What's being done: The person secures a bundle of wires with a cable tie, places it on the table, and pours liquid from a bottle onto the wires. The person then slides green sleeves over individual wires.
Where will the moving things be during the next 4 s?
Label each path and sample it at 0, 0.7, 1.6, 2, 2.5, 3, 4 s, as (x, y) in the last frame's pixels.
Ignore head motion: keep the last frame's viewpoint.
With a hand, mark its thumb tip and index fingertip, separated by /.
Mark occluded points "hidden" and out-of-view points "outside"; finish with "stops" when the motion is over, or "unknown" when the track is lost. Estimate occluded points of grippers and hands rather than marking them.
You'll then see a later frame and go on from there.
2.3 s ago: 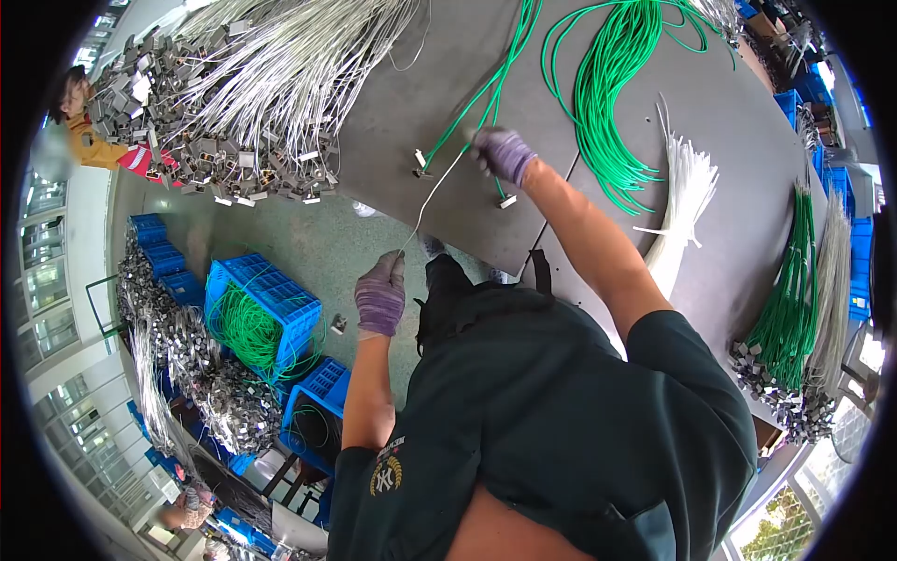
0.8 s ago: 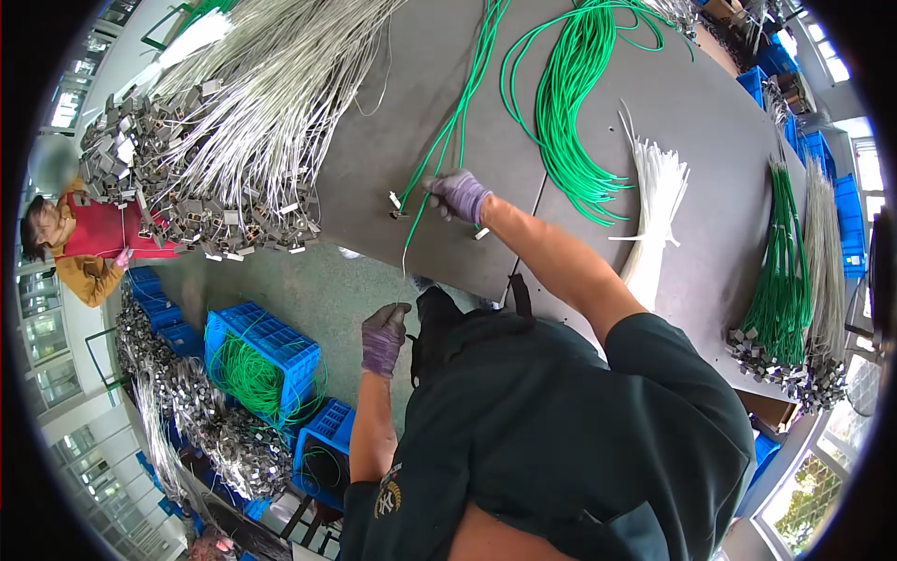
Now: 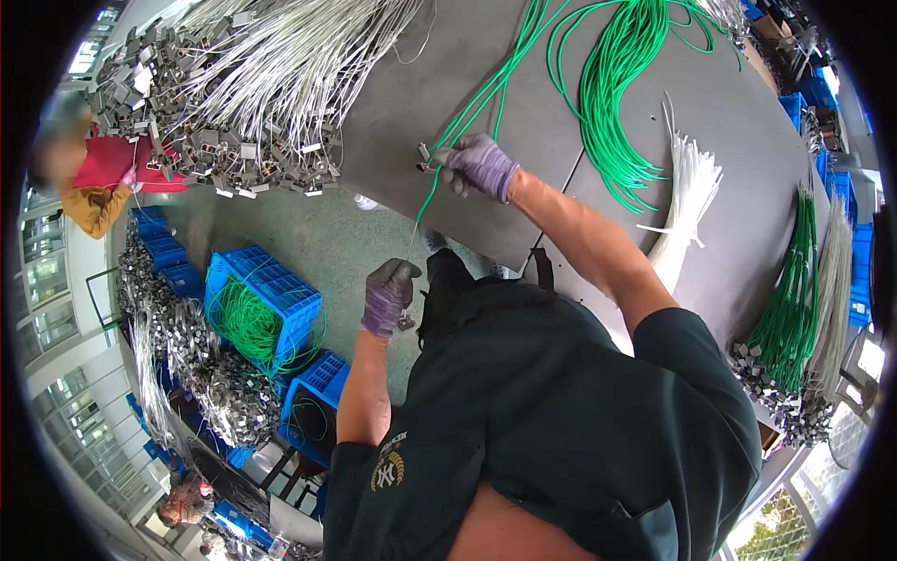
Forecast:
green-sleeved wire with metal end piece: (469, 122) (458, 127) (445, 137) (444, 141) (440, 138) (431, 155) (486, 75)
left hand: (409, 266)/(415, 274) (408, 269)/(418, 284) (411, 270)/(424, 273) (379, 264)/(412, 280) (399, 258)/(415, 282) (361, 225)/(395, 238) (442, 201)/(428, 181)
right hand: (435, 153)/(442, 164) (430, 163)/(436, 172) (421, 177)/(430, 183) (424, 163)/(431, 170) (415, 171)/(426, 175) (399, 223)/(410, 229) (579, 111)/(583, 108)

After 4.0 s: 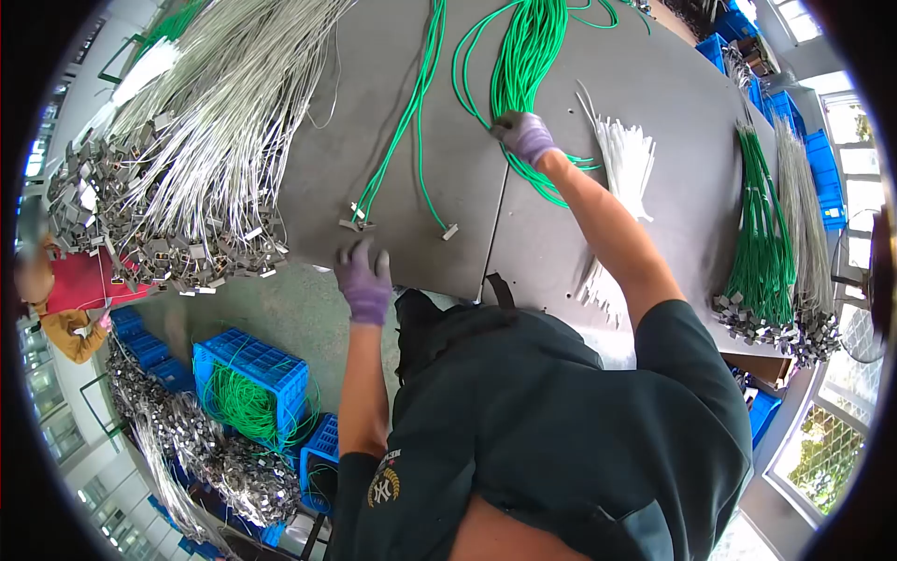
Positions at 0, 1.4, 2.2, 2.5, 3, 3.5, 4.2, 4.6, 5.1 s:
clear plastic bottle: (325, 261) (325, 261) (325, 261) (325, 261) (325, 261) (325, 261) (316, 275) (333, 333) (302, 398)
left hand: (383, 255)/(366, 240) (394, 362)/(394, 362) (391, 380)/(392, 381) (338, 330)/(340, 328) (369, 373)/(370, 376) (324, 293)/(321, 293) (325, 276)/(325, 273) (341, 338)/(333, 330) (303, 429)/(280, 406)
right hand: (492, 130)/(496, 125) (493, 166)/(493, 160) (493, 164)/(497, 156) (491, 164)/(498, 157) (457, 188)/(462, 174) (334, 281)/(323, 261) (338, 278)/(316, 264) (328, 276)/(310, 265) (354, 390)/(295, 343)

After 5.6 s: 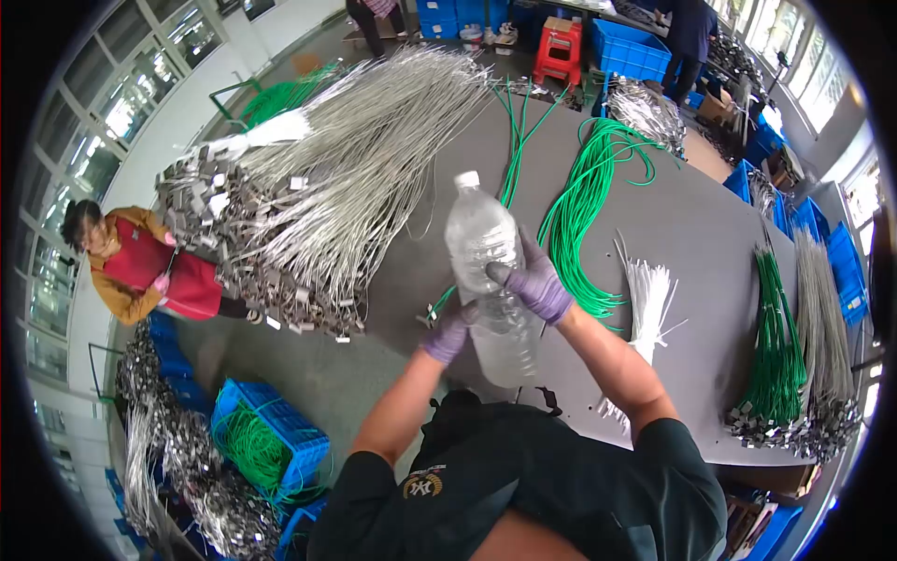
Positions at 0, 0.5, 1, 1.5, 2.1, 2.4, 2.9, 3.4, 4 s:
clear plastic bottle: (491, 280) (486, 202) (500, 146) (491, 165) (480, 186) (463, 207) (452, 261) (444, 288) (507, 245)
left hand: (479, 305)/(482, 270) (462, 189)/(485, 190) (475, 129)/(499, 132) (465, 155)/(489, 155) (457, 184)/(481, 182) (451, 215)/(467, 199) (449, 276)/(457, 250) (444, 305)/(451, 276) (481, 234)/(499, 225)
right hand: (494, 272)/(506, 222) (460, 172)/(470, 164) (478, 118)/(494, 116) (463, 141)/(480, 127) (448, 165)/(460, 144) (430, 190)/(433, 160) (418, 251)/(409, 211) (412, 285)/(398, 239) (472, 210)/(487, 194)

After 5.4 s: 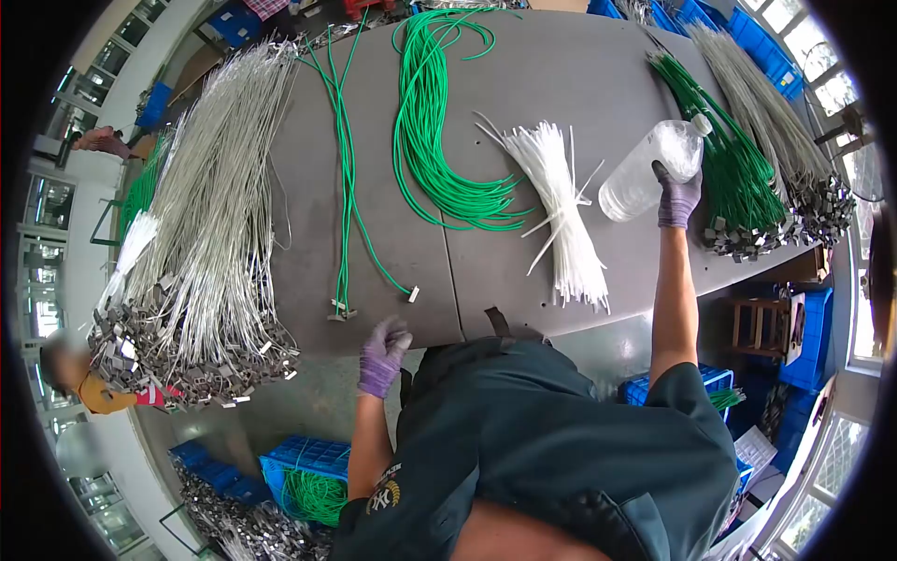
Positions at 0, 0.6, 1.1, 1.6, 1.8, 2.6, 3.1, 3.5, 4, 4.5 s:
clear plastic bottle: (652, 171) (542, 67) (479, 64) stops
pair of green sleeves: hidden hidden hidden (393, 174) (391, 169) (366, 164) (362, 170) (343, 196) (358, 151) (352, 140)
left hand: (409, 336)/(396, 316) (412, 370)/(395, 356) (421, 373)/(404, 363) (409, 378)/(398, 369) (408, 414)/(408, 410) (333, 385)/(331, 377) (367, 278)/(368, 281) (361, 307)/(361, 306) (232, 387)/(220, 360) (237, 391)/(223, 371)
right hand: (654, 161)/(684, 148) (536, 61)/(563, 40) (471, 66)/(497, 36) (434, 203)/(434, 195) (421, 211)/(427, 207) (376, 228)/(381, 228) (353, 260)/(357, 259) (348, 298)/(352, 299) (393, 254)/(396, 253) (389, 255)/(390, 255)

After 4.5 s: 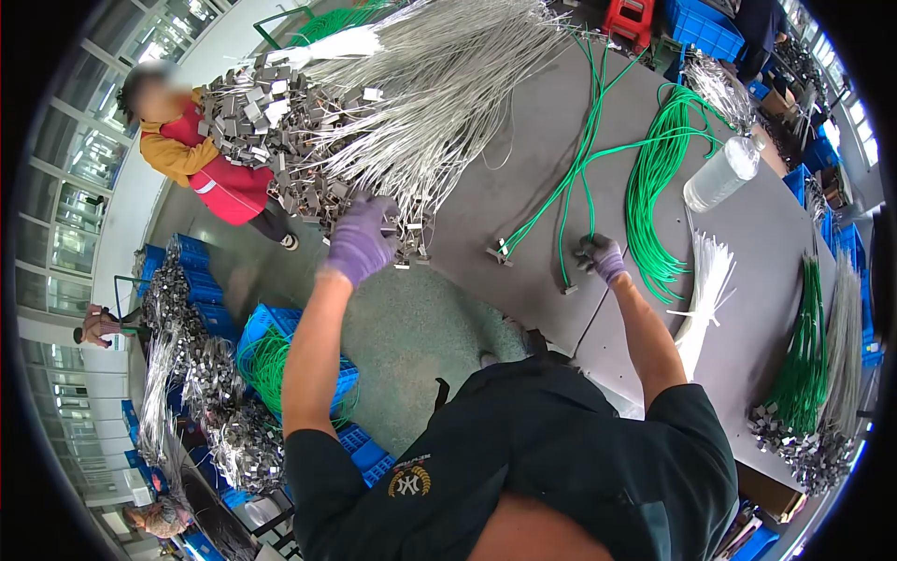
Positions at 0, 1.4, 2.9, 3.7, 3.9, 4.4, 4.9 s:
pair of green sleeves: (628, 146) (552, 165) (561, 199) (564, 195) (562, 191) (556, 164) (563, 165)
pair of silver wires with metal end pieces: hidden (417, 335) (429, 308) (424, 307) (426, 301) (435, 304) (447, 307)
left hand: (387, 240)/(391, 211) (405, 483)/(401, 484) (404, 407)/(411, 413) (402, 404)/(408, 409) (404, 405)/(410, 410) (411, 403)/(417, 409) unknown
right hand: (581, 246)/(578, 247) (433, 180)/(432, 187) (454, 198)/(449, 203) (465, 178)/(460, 183) (459, 182)/(454, 190) (472, 217)/(469, 222) (487, 175)/(479, 176)

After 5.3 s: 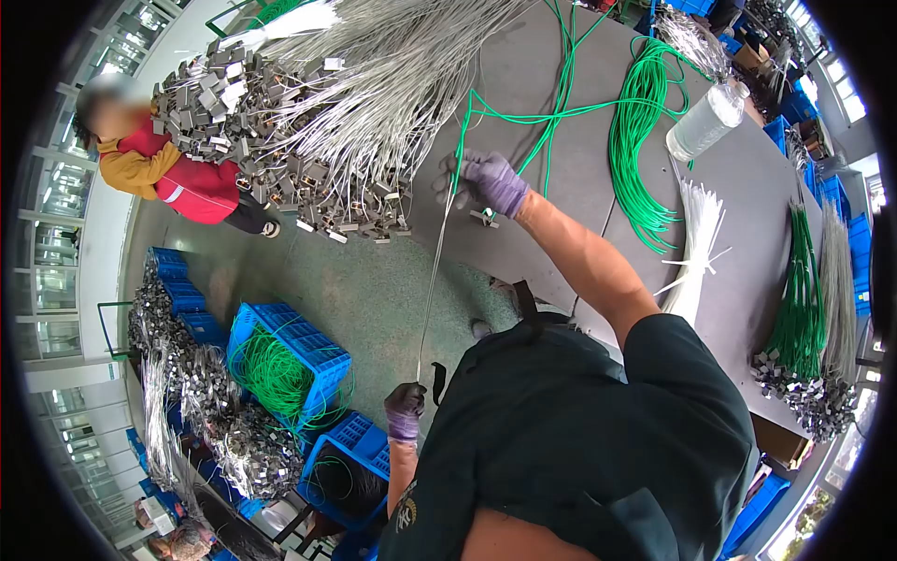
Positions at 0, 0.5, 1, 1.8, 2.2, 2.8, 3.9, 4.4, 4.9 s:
pair of green sleeves: (535, 118) (509, 119) (479, 103) (515, 67) (497, 85) (509, 100) (532, 116) (525, 138) (513, 124)
pair of silver wires with metal end pieces: (433, 280) (426, 299) (410, 339) (440, 243) (442, 261) (474, 265) (481, 242) (460, 265) (472, 249)
left hand: (416, 387)/(422, 390) (418, 380)/(424, 385) (407, 359)/(414, 365) (430, 340)/(434, 341) (436, 322)/(440, 326) (463, 289)/(463, 300) (471, 289)/(468, 282) (431, 282)/(424, 275) (461, 289)/(446, 269)
right hand: (458, 161)/(444, 162) (435, 217)/(432, 223) (419, 275)/(425, 279) (464, 145)/(479, 159) (460, 181)/(472, 185) (486, 188)/(494, 193) (495, 172)/(500, 180) (478, 208)/(486, 216) (482, 190)/(484, 196)

